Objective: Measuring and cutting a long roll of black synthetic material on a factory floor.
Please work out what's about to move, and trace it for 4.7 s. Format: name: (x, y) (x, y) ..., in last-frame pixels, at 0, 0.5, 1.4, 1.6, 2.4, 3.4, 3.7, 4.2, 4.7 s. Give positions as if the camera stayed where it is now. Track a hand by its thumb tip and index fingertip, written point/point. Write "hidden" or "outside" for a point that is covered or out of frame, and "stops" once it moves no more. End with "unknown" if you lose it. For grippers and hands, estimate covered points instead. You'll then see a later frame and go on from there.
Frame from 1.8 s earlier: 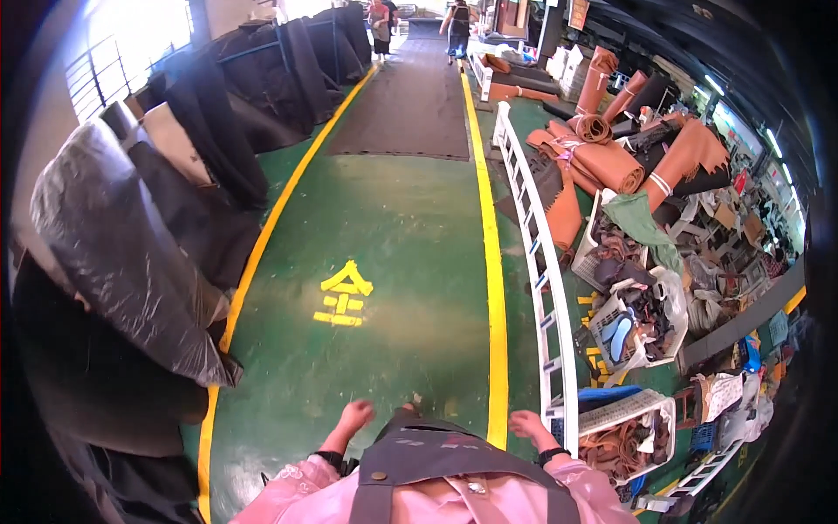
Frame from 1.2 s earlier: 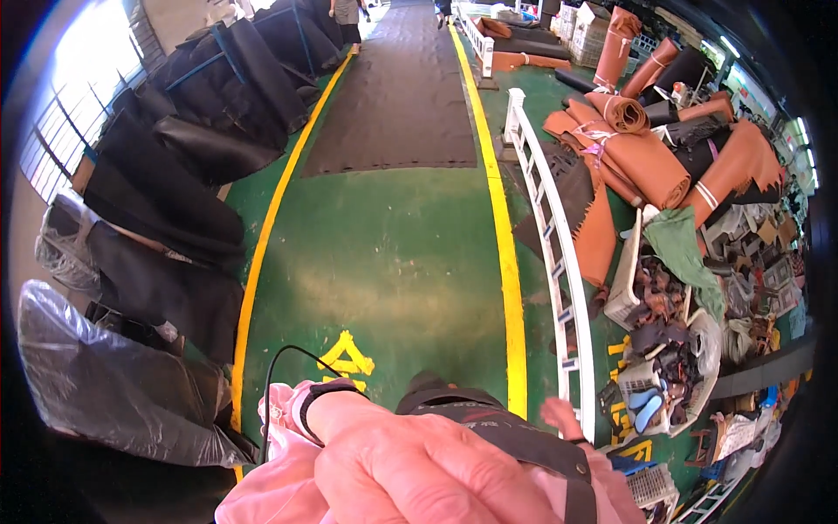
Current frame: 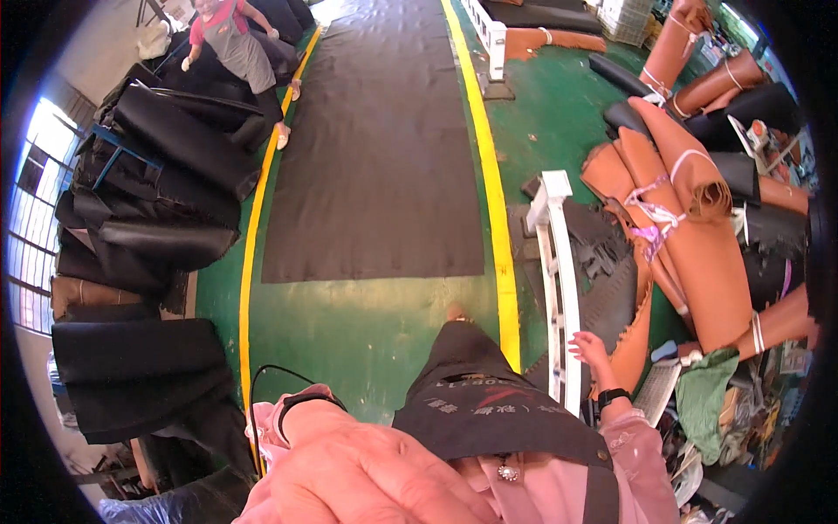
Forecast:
right hand: (577, 340)/(574, 336) (577, 251)/(575, 252) (540, 74)/(539, 78) (542, 61)/(541, 65) (506, 9)/(507, 12) outside outside outside outside

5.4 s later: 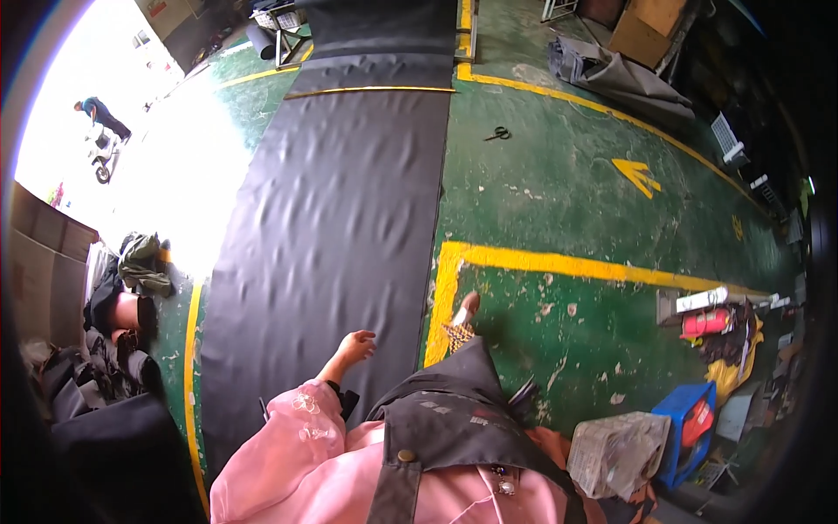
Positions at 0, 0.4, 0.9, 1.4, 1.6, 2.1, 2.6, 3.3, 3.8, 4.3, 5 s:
long black synthetic leather sheet: (334, 223) (334, 223) (334, 223) (334, 223) (334, 223) (334, 223) (334, 223) (387, 182) (385, 184) (379, 193) (381, 190)
left hand: (372, 345)/(375, 337) (402, 276)/(402, 272) (446, 164)/(444, 166) (489, 102)/(485, 109) (512, 79)/(510, 90) (542, 53)/(544, 55) (457, 170)/(456, 173) (436, 210)/(439, 208) (432, 213)/(435, 212) (434, 213)/(438, 218) (438, 212)/(445, 208)
right hand: (539, 428)/(533, 428) (591, 298)/(590, 299) (558, 111)/(556, 114) (538, 58)/(536, 60) (535, 59)/(534, 63) (537, 29)/(539, 33) (442, 98)/(438, 99) (449, 119)/(439, 119) stops

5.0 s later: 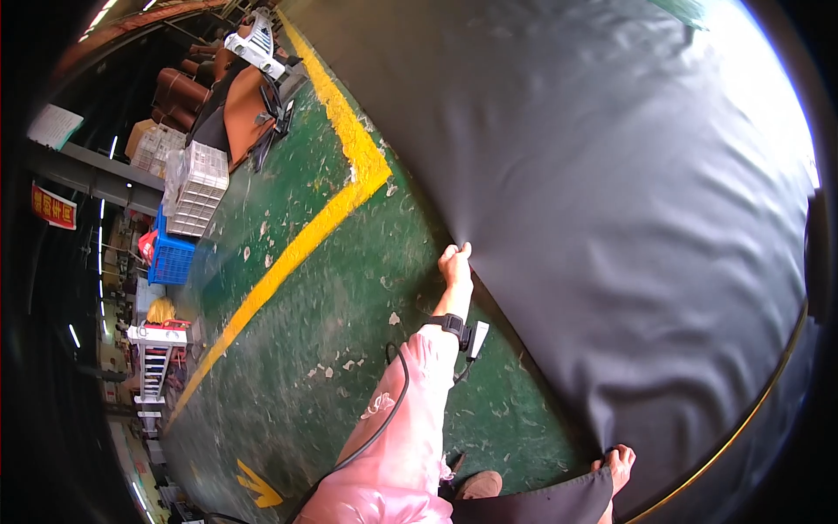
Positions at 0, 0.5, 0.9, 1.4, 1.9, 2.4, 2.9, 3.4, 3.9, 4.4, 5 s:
long black synthetic leather sheet: (609, 216) (607, 224) (625, 209) (701, 304) (710, 330) (710, 330) (721, 340) (726, 370) (727, 382) (718, 359) (718, 359)
long gold metal ruler: (766, 393) (766, 393) (766, 393) (766, 393) (729, 436) (734, 430) (740, 420) (734, 426) (732, 452) (762, 421) (745, 365)
left hand: (468, 241)/(458, 255) (464, 245)/(456, 257) (462, 245)/(455, 257) (547, 324)/(561, 291) (626, 467)/(637, 449) (641, 491)/(668, 465) (645, 484)/(670, 462) (645, 485)/(671, 462) (647, 501)/(674, 481) (646, 495)/(648, 479) (639, 465)/(648, 450)
right hand: (604, 464)/(610, 459) (600, 462)/(608, 458) (587, 466)/(598, 459) (586, 470)/(596, 464) (711, 446)/(719, 447) outside outside outside outside (691, 497)/(709, 489) (690, 515)/(705, 511)

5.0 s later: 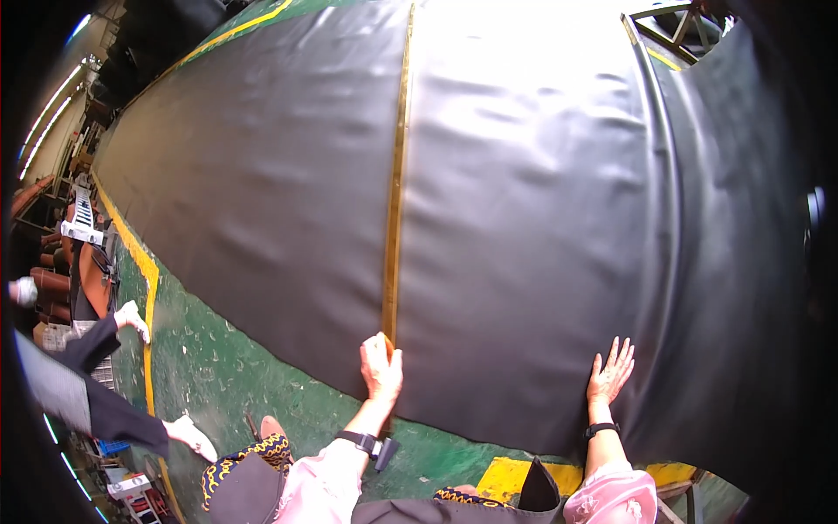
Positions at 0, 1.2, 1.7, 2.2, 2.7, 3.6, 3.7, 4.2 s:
long black synthetic leather sheet: (412, 216) (412, 216) (412, 216) (444, 320) (457, 329) (487, 284) stops
long gold metal ruler: (397, 196) (517, 211) (508, 288) (467, 314) (471, 308) (528, 279) (531, 281) (533, 269)
left hand: (400, 354)/(384, 336) (466, 354)/(460, 327) (478, 357)/(470, 327) (464, 342)/(456, 322) (464, 346)/(452, 327) (492, 388)/(482, 351) (492, 393)/(483, 355) (485, 400)/(480, 364)
right hand: (601, 356)/(621, 338) (588, 362)/(610, 343) (596, 355)/(618, 337) (518, 429)/(520, 420) (525, 410)/(527, 399) (511, 353)/(530, 331) (507, 348)/(529, 325) (500, 324)/(534, 312)

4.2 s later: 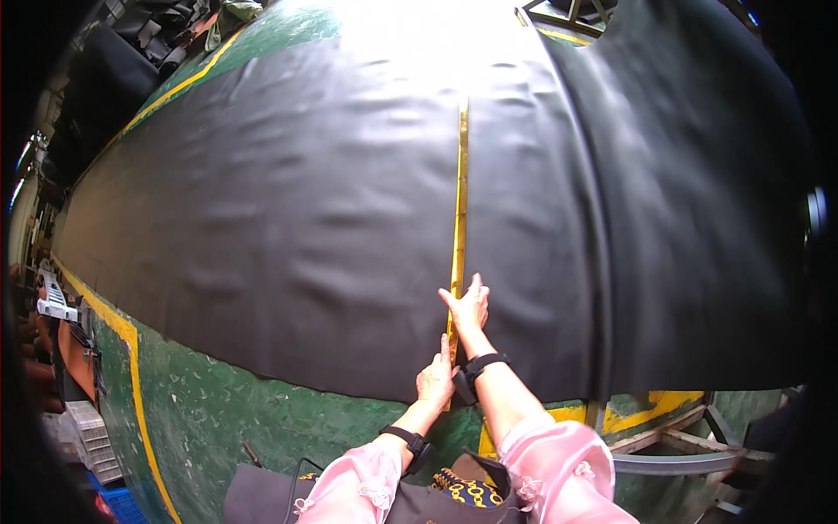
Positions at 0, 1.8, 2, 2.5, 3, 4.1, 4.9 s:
long black synthetic leather sheet: (399, 223) (399, 223) (399, 223) (399, 223) (399, 223) (399, 223) (419, 296)
long gold metal ruler: (460, 236) (390, 282) (380, 260) (453, 321) stops
black-handled scissors: (251, 455) (251, 455) (251, 455) (277, 470) (280, 400) (398, 407) (425, 426)
left hand: (458, 371)/(441, 337) (302, 396)/(306, 378) (234, 432)/(231, 422) (293, 488)/(277, 481) (293, 422)/(293, 412) (403, 428)/(399, 415) (424, 447)/(424, 436)
right hand: (447, 295)/(474, 275) (438, 389)/(451, 361) (458, 380)/(468, 351) (480, 368)/(484, 355) (516, 415)/(520, 411) (474, 402)/(476, 399) (499, 376)/(496, 387)

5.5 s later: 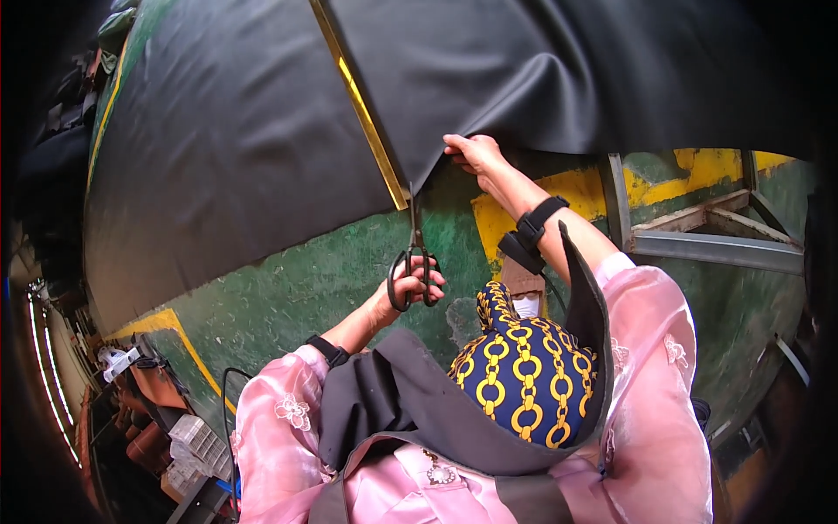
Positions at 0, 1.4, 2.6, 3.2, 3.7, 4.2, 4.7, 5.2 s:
long black synthetic leather sheet: (354, 111) (359, 131) (368, 126) (358, 128) (330, 83) (339, 92) (348, 113) (353, 111)
black-handled scissors: (416, 252) (431, 240) (441, 252) (444, 236) (448, 232) (444, 234) (448, 226) (443, 220)
left hand: (423, 281)/(436, 263) (452, 272)/(459, 283) (448, 287)/(466, 269) (465, 264)/(463, 244) (464, 265)/(463, 244) (462, 263)/(461, 242) (468, 260)/(460, 237) (461, 252)/(457, 230)
right hand: (444, 136)/(449, 148) (483, 178)/(478, 185) (459, 163)/(468, 176) (447, 188)/(450, 195) (447, 194)/(448, 199) (449, 190)/(449, 197) (448, 194)/(447, 198) (448, 197)/(447, 200)

